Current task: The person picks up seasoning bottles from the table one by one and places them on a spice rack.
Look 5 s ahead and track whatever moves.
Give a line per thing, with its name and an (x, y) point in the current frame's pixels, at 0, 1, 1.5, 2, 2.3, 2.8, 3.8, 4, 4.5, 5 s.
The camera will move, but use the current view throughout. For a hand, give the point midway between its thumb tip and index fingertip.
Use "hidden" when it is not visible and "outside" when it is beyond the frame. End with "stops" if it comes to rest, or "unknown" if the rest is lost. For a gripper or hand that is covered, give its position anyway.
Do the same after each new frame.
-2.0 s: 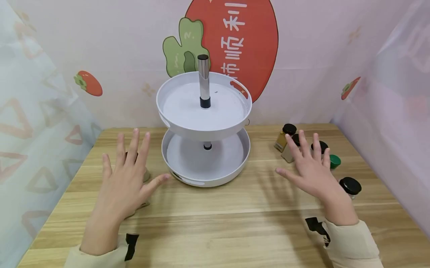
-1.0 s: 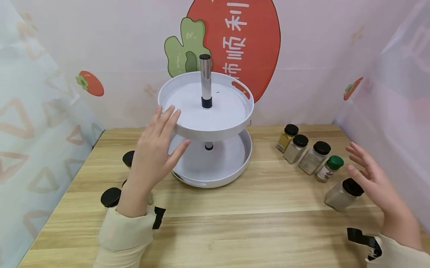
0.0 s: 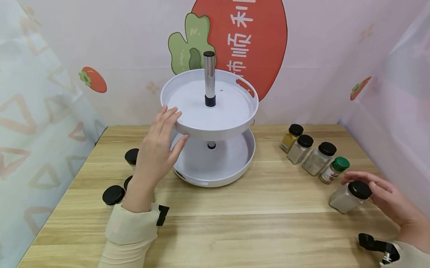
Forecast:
large black-lidded jar of pale powder: (349, 197) (350, 198) (350, 197) (347, 196) (348, 194) (346, 188) (327, 169) (320, 165) (303, 149) (294, 123)
right hand: (355, 179) (346, 191) (345, 190) (343, 189) (344, 186) (342, 179) (320, 163) (314, 160) (296, 143) (287, 115)

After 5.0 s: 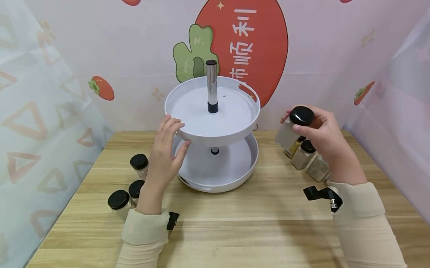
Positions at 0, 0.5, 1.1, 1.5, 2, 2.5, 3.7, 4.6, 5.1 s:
large black-lidded jar of pale powder: (294, 127) (285, 103) (271, 83) (259, 84) (252, 85) (249, 91) (248, 97) stops
right hand: (288, 120) (279, 93) (266, 70) (254, 70) (244, 73) (241, 78) (240, 84) (265, 84) (294, 101)

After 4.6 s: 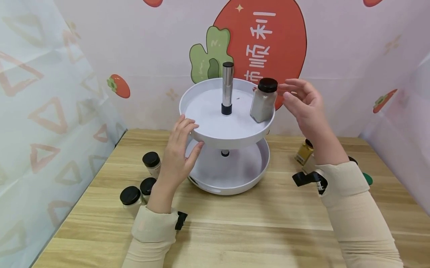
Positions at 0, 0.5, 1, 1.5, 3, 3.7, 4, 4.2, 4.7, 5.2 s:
green-capped labeled spice bottle: (368, 179) (368, 179) (368, 179) (368, 179) (354, 185) (355, 185) (354, 186) (355, 186) (359, 183) (362, 178)
right hand: (283, 88) (312, 106) (340, 124) (376, 135) (358, 177) (357, 184) (357, 184) (358, 184) (362, 179) (363, 175)

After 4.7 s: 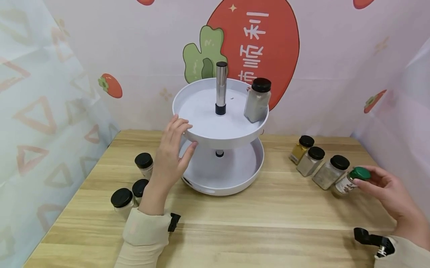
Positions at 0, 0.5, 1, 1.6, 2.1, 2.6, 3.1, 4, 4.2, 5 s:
green-capped labeled spice bottle: (351, 182) (354, 176) (354, 174) (345, 172) (316, 166) (302, 158) (292, 151) (286, 123) (284, 116) (263, 103)
right hand: (354, 177) (355, 174) (355, 170) (346, 166) (316, 159) (300, 152) (291, 145) (285, 117) (284, 108) (261, 92)

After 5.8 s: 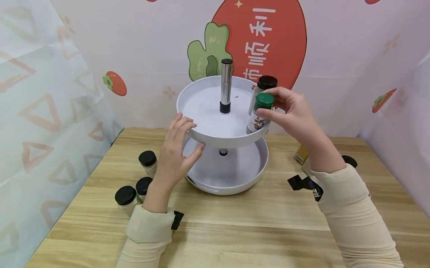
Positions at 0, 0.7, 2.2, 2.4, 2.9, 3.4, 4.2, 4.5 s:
right hand: (257, 103) (256, 106) (308, 116) (315, 122) (335, 130) (353, 132) (364, 142) (354, 148)

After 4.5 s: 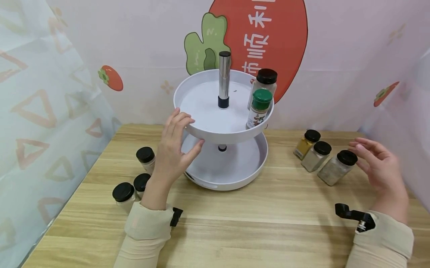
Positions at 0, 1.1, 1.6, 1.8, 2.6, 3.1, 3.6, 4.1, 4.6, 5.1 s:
large black-lidded jar of grayish seasoning: (337, 167) (336, 167) (336, 168) (336, 167) (337, 162) (348, 153) (350, 149) (340, 142) (322, 134) (305, 128)
right hand: (355, 143) (339, 158) (338, 160) (337, 160) (338, 154) (352, 146) (355, 139) (346, 129) (325, 119) (308, 112)

